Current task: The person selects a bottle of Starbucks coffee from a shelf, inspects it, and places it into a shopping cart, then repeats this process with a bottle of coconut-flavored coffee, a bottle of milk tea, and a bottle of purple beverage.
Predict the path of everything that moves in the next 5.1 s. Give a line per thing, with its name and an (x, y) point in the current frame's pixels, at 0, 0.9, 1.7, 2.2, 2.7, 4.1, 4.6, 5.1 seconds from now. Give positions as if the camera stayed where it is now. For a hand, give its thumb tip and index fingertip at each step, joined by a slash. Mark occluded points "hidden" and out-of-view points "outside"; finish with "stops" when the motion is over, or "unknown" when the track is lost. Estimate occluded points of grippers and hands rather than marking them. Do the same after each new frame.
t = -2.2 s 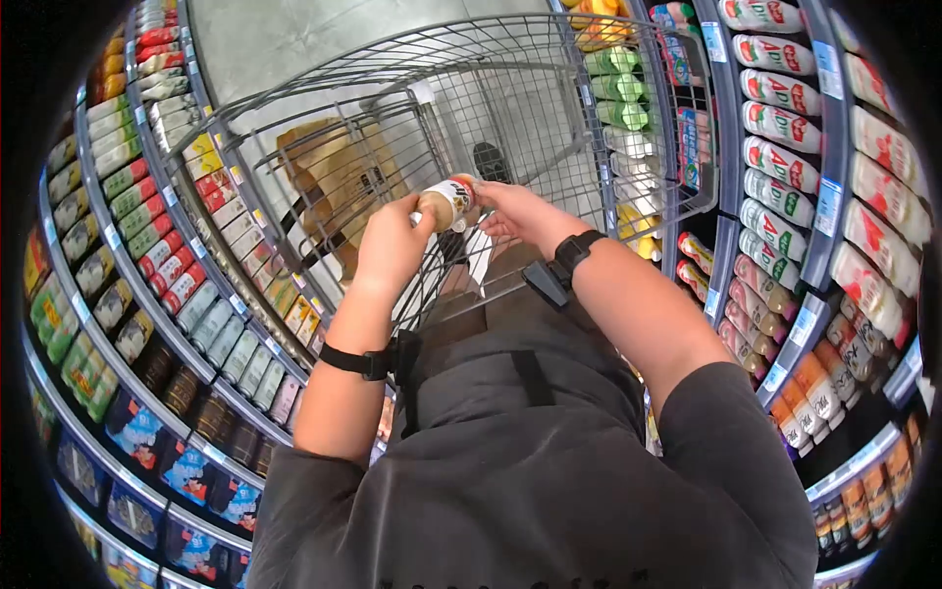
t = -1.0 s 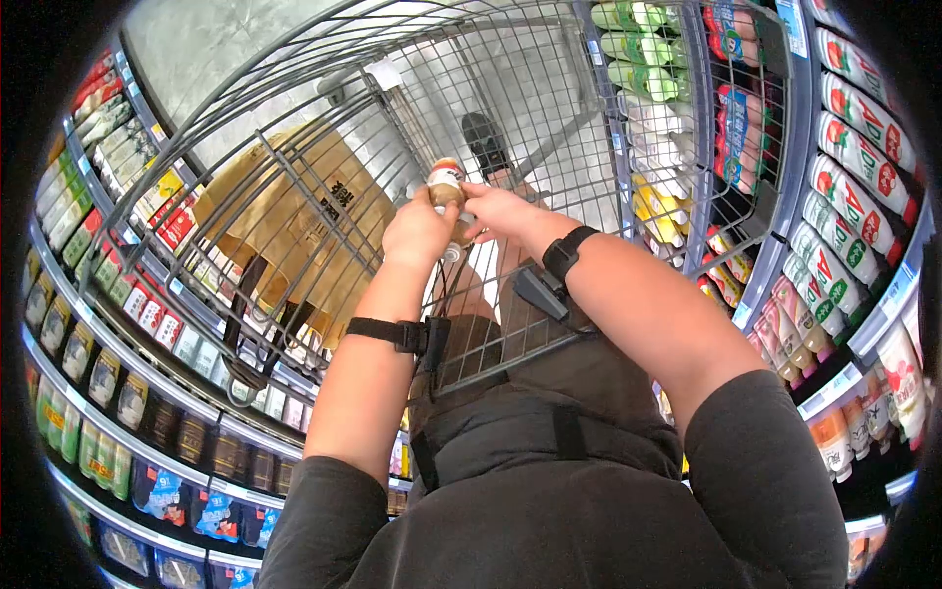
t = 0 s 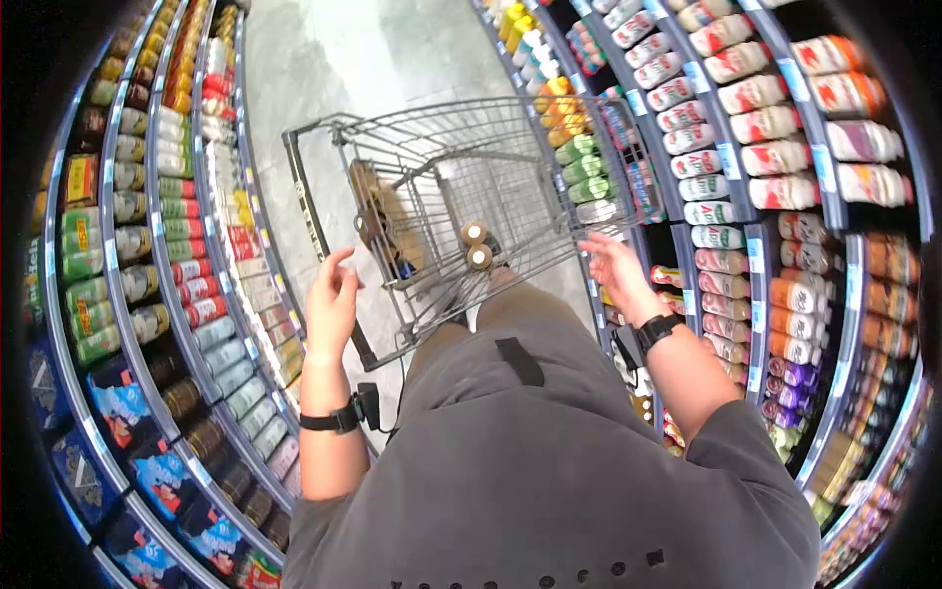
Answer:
white and orange coffee bottle: (795, 296) (795, 296) (795, 296) (795, 296) (801, 297) (718, 389) (655, 383) (506, 369)
left hand: (353, 272)/(352, 253) (566, 273)/(576, 256) (748, 340)/(754, 325) (789, 298)/(797, 288) (810, 309)/(813, 296) (726, 396)/(733, 369) (647, 402)/(660, 361) (448, 384)/(462, 336)
right hand: (600, 249)/(589, 235) (674, 385)/(669, 371) (743, 433)/(742, 419) (799, 369)/(801, 347) (802, 337)/(816, 321) (725, 423)/(723, 384) (672, 411)/(662, 370) (561, 372)/(534, 360)

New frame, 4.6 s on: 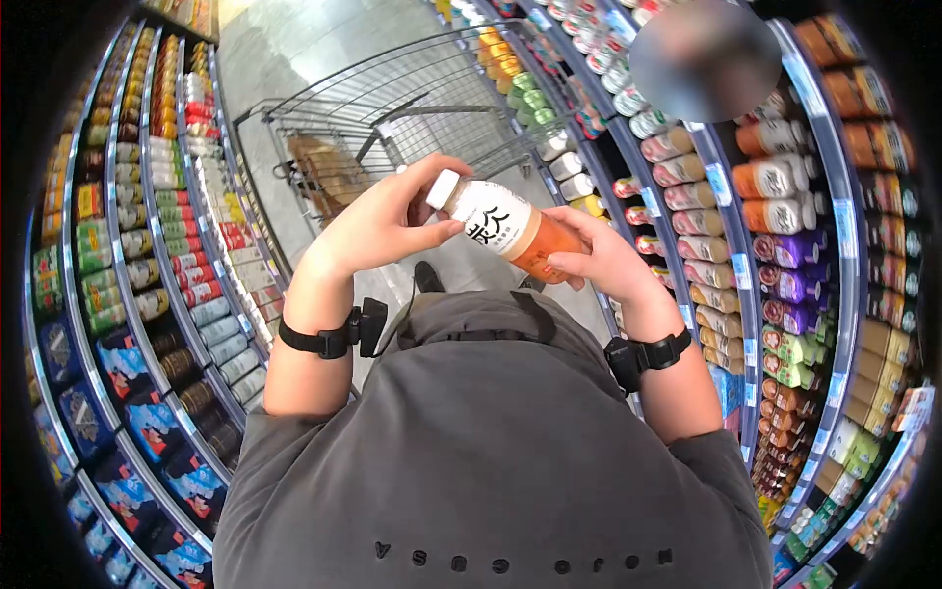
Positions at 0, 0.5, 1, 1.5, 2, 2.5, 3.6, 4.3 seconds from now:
white and orange coffee bottle: (508, 227) (332, 229) (330, 211) (363, 144) (393, 141) (404, 149) (396, 157) (396, 157)
left hand: (461, 228)/(468, 179) (286, 250)/(290, 205) (291, 202)/(301, 202) (341, 138)/(338, 139) (390, 138)/(379, 141) (402, 153)/(390, 154) (312, 156)/(314, 146) (270, 221)/(273, 208)
right hand: (545, 261)/(535, 221) (354, 210)/(357, 218) (348, 196)/(352, 201) (385, 132)/(381, 140) (401, 144)/(407, 151) (403, 154)/(408, 160) (415, 130)/(412, 132) (470, 191)/(464, 179)

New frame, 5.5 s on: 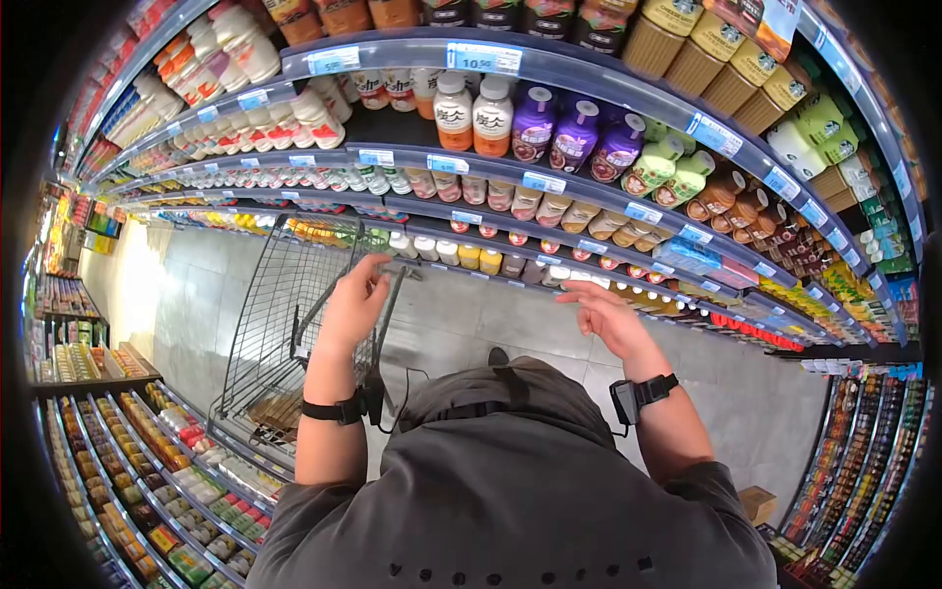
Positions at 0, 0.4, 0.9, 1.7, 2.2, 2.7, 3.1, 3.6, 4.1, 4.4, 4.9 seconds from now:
white and orange coffee bottle: (453, 113) (453, 113) (453, 113) (444, 124) (442, 251) (410, 338) (322, 406) (268, 473) (259, 454) (253, 421) (280, 366)
left hand: (386, 278)/(387, 260) (402, 239)/(402, 220) (412, 117)/(414, 103) (439, 124)/(439, 97) (441, 249)/(426, 219) (376, 331)/(358, 320) (272, 414)/(273, 411) (237, 489)/(242, 483) (231, 469)/(239, 468) (226, 429)/(232, 434) (263, 367)/(264, 371)
right hand: (585, 298)/(566, 285) (551, 260)/(530, 247) (474, 156)/(450, 124) (468, 165)/(449, 137) (486, 286)/(466, 245) (460, 371)/(428, 335) (348, 411)/(340, 395) (265, 472)/(272, 464) (248, 440)/(262, 444) (244, 400)/(257, 407) (282, 358)/(288, 355)

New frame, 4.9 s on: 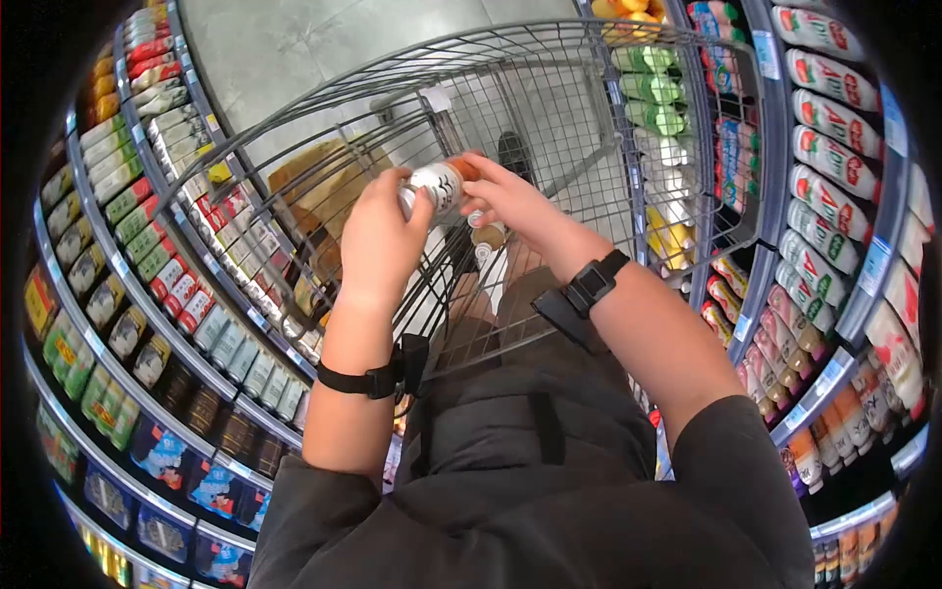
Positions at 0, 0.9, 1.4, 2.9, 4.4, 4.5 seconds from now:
white and orange coffee bottle: (442, 183) (460, 133) (459, 139) (449, 178) stops
left hand: (427, 192)/(410, 179) (462, 146)/(438, 138) (463, 153)/(435, 138) (409, 520)/(416, 516) (794, 491)/(807, 487) (804, 490)/(814, 485)
right hand: (466, 183)/(463, 158) (471, 161)/(465, 146) (486, 178)/(474, 158) (605, 515)/(604, 500) (744, 515)/(763, 507) (754, 514)/(775, 508)

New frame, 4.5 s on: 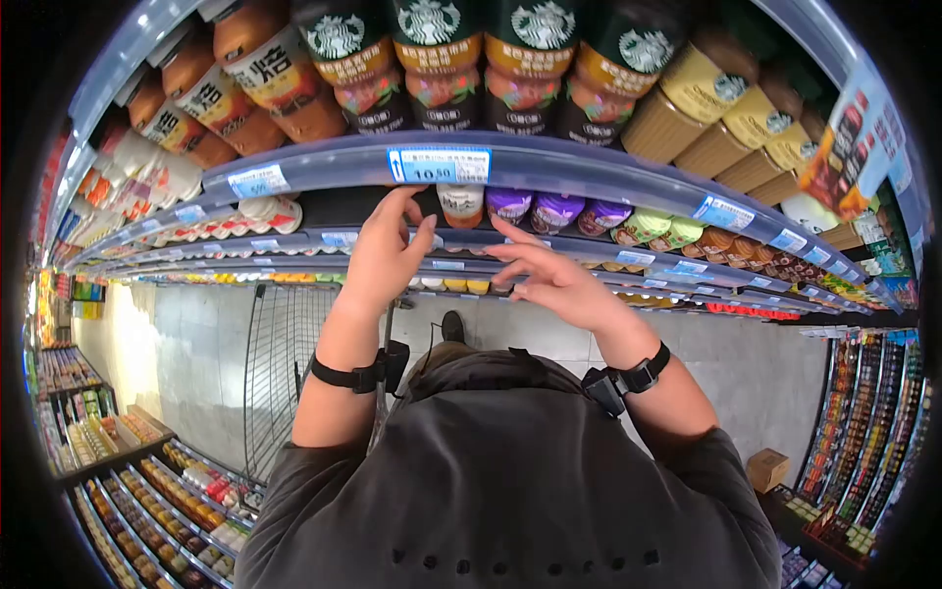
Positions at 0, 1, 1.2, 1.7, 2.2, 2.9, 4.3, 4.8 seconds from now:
white and orange coffee bottle: (461, 203) (463, 299) (481, 369) (443, 459) (339, 517) (304, 505) (301, 406) (301, 413)
left hand: (427, 220)/(424, 197) (474, 312)/(457, 282) (490, 393)/(469, 366) (423, 484)/(397, 470) (309, 535)/(298, 526) (287, 518)/(288, 517) (299, 410)/(298, 416) (292, 417)/(290, 424)
right hand: (522, 294)/(490, 256) (508, 342)/(488, 280) (501, 399)/(475, 343) (488, 476)/(452, 444) (360, 515)/(356, 498) (298, 487)/(312, 498) (303, 416)/(308, 414) (313, 413)/(316, 412)

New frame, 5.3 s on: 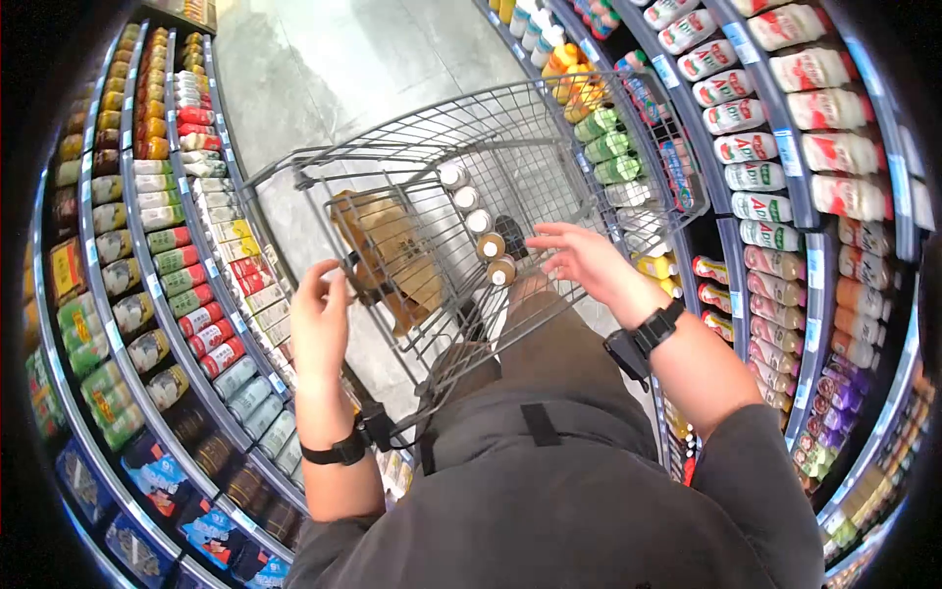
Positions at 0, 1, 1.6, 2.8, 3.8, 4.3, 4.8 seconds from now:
left hand: (339, 275)/(337, 264) (410, 355)/(411, 326) (736, 433)/(740, 412) (757, 454)/(761, 438) (835, 390)/(843, 375) (847, 412)/(854, 402) (846, 426)/(857, 415)
right hand: (558, 239)/(538, 228) (683, 450)/(677, 434) (713, 493)/(713, 481) (729, 493)/(730, 483) (810, 454)/(825, 431) (833, 432)/(849, 417) (833, 446)/(850, 425)

